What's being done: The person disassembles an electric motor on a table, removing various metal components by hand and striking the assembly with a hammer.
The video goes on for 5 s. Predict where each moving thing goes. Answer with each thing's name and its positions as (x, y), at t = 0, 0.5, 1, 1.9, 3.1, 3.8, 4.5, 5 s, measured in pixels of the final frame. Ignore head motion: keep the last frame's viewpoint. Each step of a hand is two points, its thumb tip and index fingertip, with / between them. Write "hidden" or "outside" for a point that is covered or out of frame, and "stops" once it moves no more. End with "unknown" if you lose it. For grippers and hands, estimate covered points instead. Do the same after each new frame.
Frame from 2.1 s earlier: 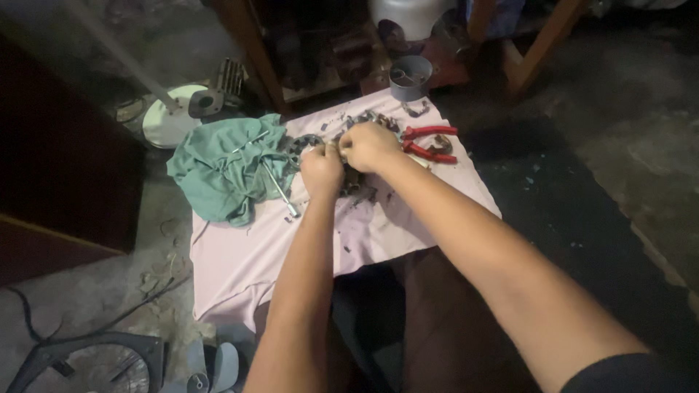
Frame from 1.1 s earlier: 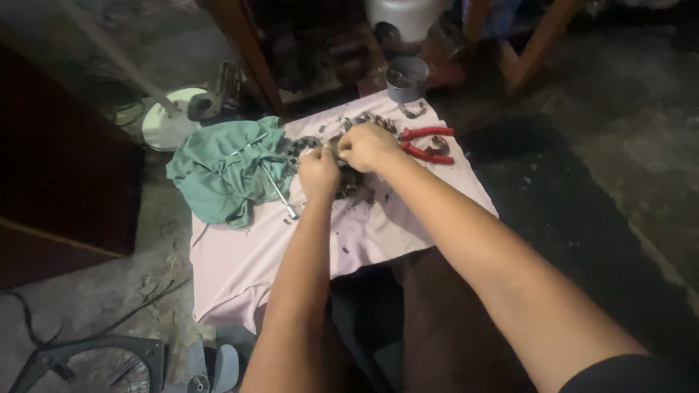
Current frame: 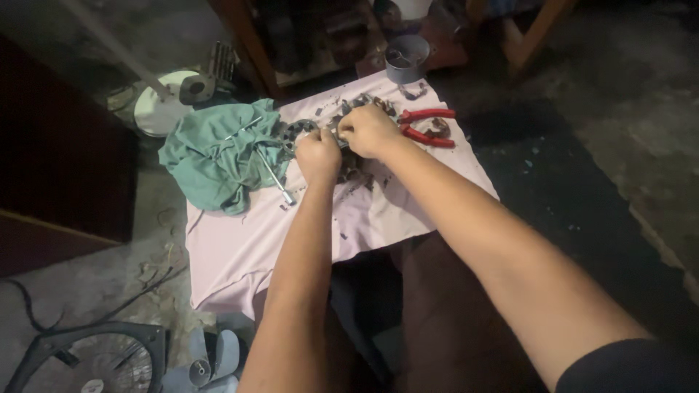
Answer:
gray round metal motor housing: (346, 162) (350, 164) (348, 164) (347, 166) (343, 161) (342, 153) (318, 168) (330, 171)
greenish rotor with steel shaft: hidden hidden hidden hidden hidden (341, 171) (317, 180) (323, 176)
small brown rectangular block: hidden hidden hidden hidden hidden (363, 142) (354, 152) (356, 155)
left hand: (326, 128)/(327, 137) (328, 127)/(330, 137) (326, 128)/(326, 138) (330, 132)/(331, 141) (326, 131)/(326, 140) (326, 126)/(326, 133) (340, 168)/(328, 141) (352, 157)/(346, 149)
right hand: (343, 136)/(342, 134) (341, 127)/(342, 125) (339, 134)/(339, 134) (337, 132)/(337, 130) (337, 135)/(337, 131) (368, 142)/(365, 142) (359, 155)/(357, 153) (357, 146)/(362, 146)

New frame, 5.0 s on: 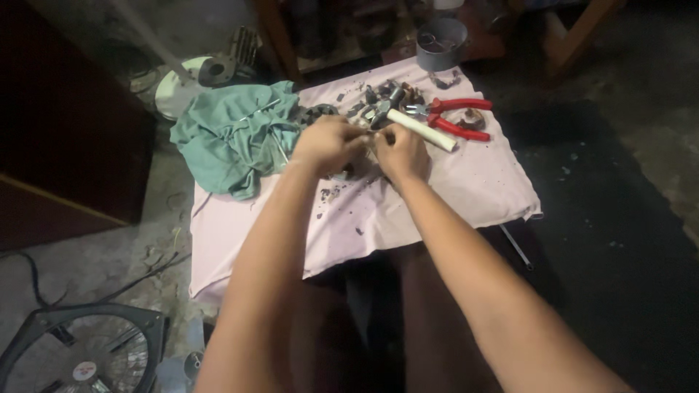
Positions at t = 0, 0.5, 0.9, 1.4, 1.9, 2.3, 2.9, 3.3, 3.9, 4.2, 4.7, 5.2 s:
gray round metal motor housing: (343, 162) (342, 153) (345, 151) (345, 160) (341, 161) (339, 157) (321, 157) (323, 155) (335, 144) (332, 151) (329, 140) (323, 125)
greenish rotor with steel shaft: (335, 167) (342, 163) (347, 160) hidden hidden hidden (343, 158) (342, 155) (351, 143) (346, 148) (338, 138) (324, 119)
small brown rectangular block: (372, 146) (363, 148) (363, 148) (362, 152) (358, 149) (358, 147) (359, 148) (353, 156) (362, 149) (358, 153) (369, 140) (372, 134)
left hand: (368, 147)/(362, 139) (345, 124)/(343, 127) (343, 122)/(342, 124) (348, 124)/(345, 131) (345, 130)/(337, 128) (338, 124)/(332, 124) (322, 120)/(302, 131) (327, 187)/(327, 127) (333, 177)/(332, 112) (327, 182)/(331, 122) (337, 174)/(320, 110) (346, 162)/(299, 98)
right hand: (374, 136)/(381, 137) (360, 149)/(358, 140) (358, 149)/(358, 142) (361, 153)/(357, 144) (364, 158)/(352, 134) (364, 158)/(353, 134) (368, 153)/(357, 135) (358, 158)/(347, 141) (356, 155)/(356, 126) (346, 158)/(351, 133) (367, 138)/(367, 126) (374, 132)/(370, 122)

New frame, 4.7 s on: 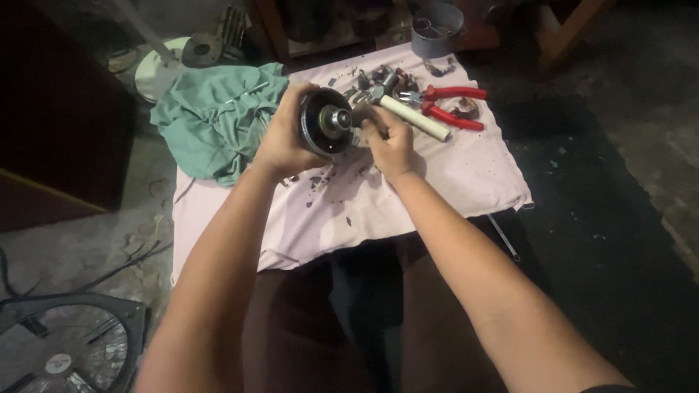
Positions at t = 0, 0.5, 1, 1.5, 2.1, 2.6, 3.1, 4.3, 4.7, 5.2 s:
gray round metal motor housing: (324, 122) (319, 106) (320, 114) (328, 117) (339, 106) (317, 108) stops
greenish rotor with steel shaft: (334, 120) (320, 99) (317, 107) (326, 109) (331, 99) (307, 102) (312, 104) (314, 102) (307, 99) (304, 100)
claw hammer with white handle: (403, 112) (403, 112) (403, 112) (403, 112) (403, 112) (403, 112) (387, 105) (365, 77) (433, 12) (443, 7)
small brown rectangular block: (367, 121) (369, 116) (357, 128) (356, 130) (347, 137) stops
left hand: (332, 158)/(316, 89) (343, 145)/(294, 76) (349, 144)/(293, 99) (355, 145)/(296, 103) (353, 135)/(309, 71) (336, 127)/(293, 95) (336, 126)/(293, 91) (337, 131)/(298, 92) (331, 124)/(293, 89) (328, 128)/(293, 91)
right hand: (364, 123)/(364, 110) (371, 117)/(367, 106) (360, 127)/(355, 114) (363, 120)/(357, 109) (361, 125)/(354, 116) (360, 123)/(361, 110) (398, 115)/(406, 104) (378, 78)/(397, 95) (445, 12)/(423, 30) (398, 41)/(402, 67)

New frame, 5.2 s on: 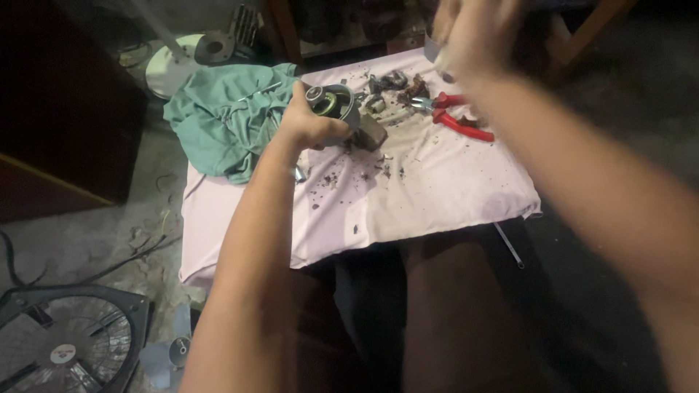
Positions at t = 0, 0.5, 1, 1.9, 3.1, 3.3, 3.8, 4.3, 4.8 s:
gray round metal motor housing: (334, 108) (334, 108) (337, 110) (334, 110) (351, 117) (346, 113) (331, 115) (335, 119) (339, 119)
greenish rotor with steel shaft: (323, 102) (323, 102) (328, 102) (326, 102) (343, 109) (339, 107) (320, 109) (326, 114) (332, 110)
claw hammer with white handle: (471, 16) (484, 10) (427, 7) (389, 89) (408, 71) (424, 68) (412, 121) (405, 123) (360, 74)
left hand: (346, 131)/(312, 93) (347, 128)/(311, 89) (349, 134)/(319, 92) (349, 134)/(312, 86) (357, 140)/(328, 96) (352, 142)/(330, 92) (339, 153)/(320, 89) (338, 156)/(323, 89) (342, 150)/(313, 90)
right hand: (419, 48)/(422, 73) outside (437, 27)/(421, 57) (403, 98)/(409, 119) (421, 81)/(421, 104) (425, 94)/(428, 82) (422, 141)/(424, 123) (418, 137)/(428, 130) (380, 73)/(384, 102)

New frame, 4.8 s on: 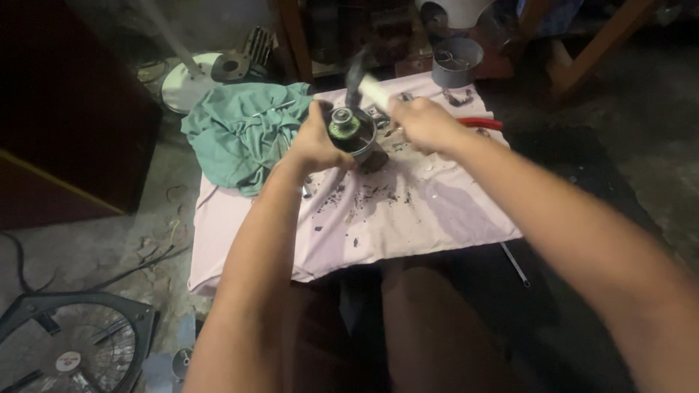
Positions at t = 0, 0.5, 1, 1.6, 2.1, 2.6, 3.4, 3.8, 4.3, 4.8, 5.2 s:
gray round metal motor housing: (352, 133) (356, 148) (358, 151) (356, 149) (312, 126) (289, 144) stops
greenish rotor with steel shaft: (344, 124) (355, 137) (371, 165) (401, 114) (412, 139) (412, 145) (364, 143) (366, 147) (364, 149) stops
claw hammer with white handle: (376, 93) (370, 100) (413, 110) (411, 120) (409, 130) stops
small brown rectangular block: (374, 159) (374, 159) (374, 159) (374, 159) (374, 159) (374, 159) (383, 158) (409, 142) (370, 145) (369, 142) (377, 144)
left hand: (353, 163)/(326, 105) (354, 186)/(334, 123) (360, 184)/(340, 125) (360, 182)/(333, 125) (330, 161)/(287, 110) (357, 156)/(359, 109) (352, 156)/(345, 151) (352, 161)/(346, 153) (367, 165)/(358, 147) (375, 166)/(351, 141) (350, 164)/(350, 151)
right hand: (392, 91)/(394, 119) (383, 98)/(398, 117) (419, 122)/(427, 114) (398, 130)/(396, 101) (407, 155)/(413, 127) (420, 144)/(417, 127) (387, 163)/(386, 140) (413, 139)/(413, 129) (366, 139)/(369, 128) (362, 143)/(360, 135) (369, 159)/(367, 134)

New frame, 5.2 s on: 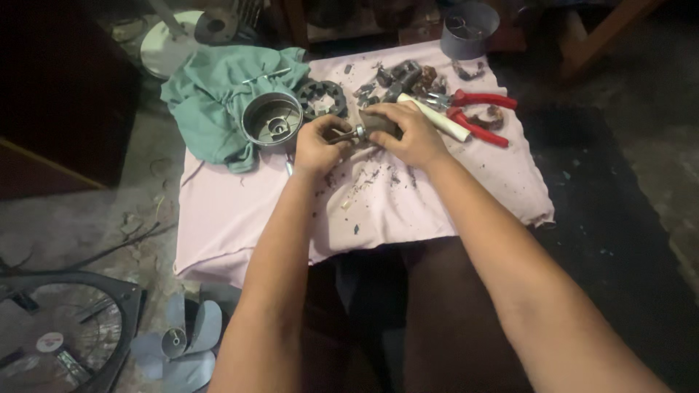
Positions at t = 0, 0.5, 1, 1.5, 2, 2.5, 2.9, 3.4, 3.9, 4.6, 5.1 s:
small brown rectangular block: (380, 124) (382, 123) (378, 124) (381, 134) (379, 128) (377, 123) (381, 118) (379, 118) (384, 118) (376, 108) (379, 115)
left hand: (347, 145)/(347, 130) (353, 142)/(349, 130) (352, 138)/(347, 137) (367, 147)/(354, 142) (368, 135)/(354, 140) (368, 143)/(351, 145) (367, 142)/(349, 145) (364, 140)/(348, 144) (368, 144)/(349, 144) (365, 141)/(347, 129) (374, 147)/(356, 107)
right hand: (369, 139)/(367, 112) (373, 138)/(373, 108) (368, 141)/(369, 110) (374, 141)/(366, 115) (362, 118)/(359, 108) (372, 126)/(367, 102) (382, 138)/(365, 115) (368, 111)/(365, 103) (378, 138)/(364, 114) (374, 96)/(368, 94) (371, 129)/(369, 104)

